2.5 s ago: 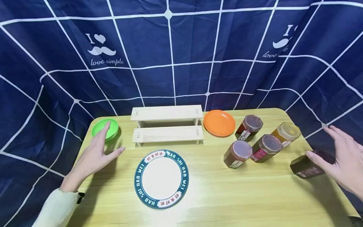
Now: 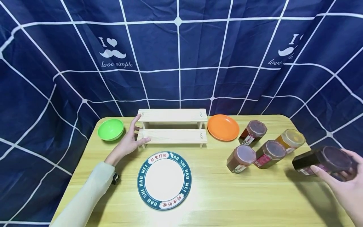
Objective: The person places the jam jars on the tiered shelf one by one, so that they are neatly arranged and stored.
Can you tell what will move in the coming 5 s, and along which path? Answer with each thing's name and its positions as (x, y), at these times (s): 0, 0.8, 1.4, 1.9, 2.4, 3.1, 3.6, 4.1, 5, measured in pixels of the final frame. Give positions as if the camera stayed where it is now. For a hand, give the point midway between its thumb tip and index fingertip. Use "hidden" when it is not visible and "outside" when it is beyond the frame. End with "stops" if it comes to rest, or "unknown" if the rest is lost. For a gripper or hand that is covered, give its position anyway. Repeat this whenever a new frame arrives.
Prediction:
dark jam jar with purple label: (321, 161) (309, 140) (270, 120) (237, 114) (210, 113) (183, 113) (172, 109) (165, 105) (162, 105)
right hand: (336, 161) (324, 139) (283, 116) (247, 109) (216, 108) (187, 108) (175, 104) (168, 100) (165, 99)

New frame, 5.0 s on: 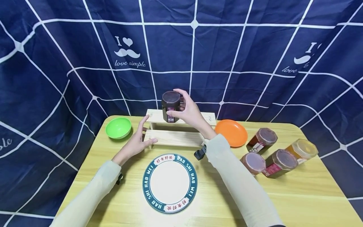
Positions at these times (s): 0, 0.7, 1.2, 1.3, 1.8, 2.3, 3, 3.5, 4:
right hand: (175, 101) (175, 100) (180, 99) (182, 98) (201, 101) (228, 113) (257, 135) (261, 154) (259, 162)

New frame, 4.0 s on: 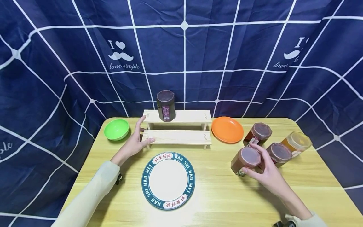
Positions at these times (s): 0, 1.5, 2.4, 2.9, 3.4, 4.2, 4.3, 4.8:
red jam jar with pale lid: (246, 161) (235, 150) (214, 120) (204, 112) (197, 107) (190, 107) stops
right hand: (254, 158) (243, 146) (222, 115) (212, 106) (203, 101) (196, 99) stops

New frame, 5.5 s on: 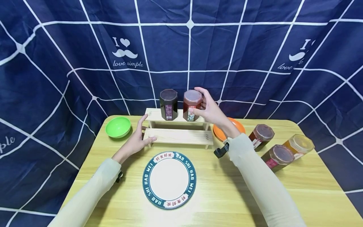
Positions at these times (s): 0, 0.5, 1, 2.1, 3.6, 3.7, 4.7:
right hand: (198, 98) (203, 97) (218, 100) (269, 128) (288, 158) (286, 158) (284, 158)

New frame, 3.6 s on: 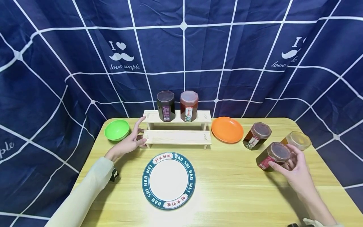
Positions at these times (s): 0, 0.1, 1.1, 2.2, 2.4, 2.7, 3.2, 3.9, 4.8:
dark jam jar with pink label: (273, 156) (273, 156) (271, 157) (230, 139) (219, 137) (208, 134) (186, 133) (167, 130) (157, 130)
right hand: (286, 155) (284, 156) (282, 155) (241, 137) (229, 134) (217, 131) (195, 130) (174, 127) (163, 127)

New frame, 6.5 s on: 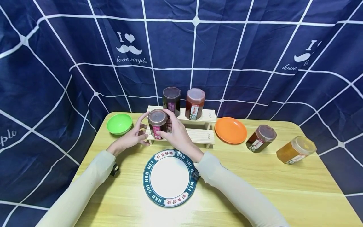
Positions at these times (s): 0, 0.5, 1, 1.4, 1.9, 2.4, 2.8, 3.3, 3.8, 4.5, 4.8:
right hand: (164, 121) (166, 123) (171, 122) (180, 122) (199, 127) (229, 128) (251, 128) (277, 131) (285, 132) (273, 136) (273, 136)

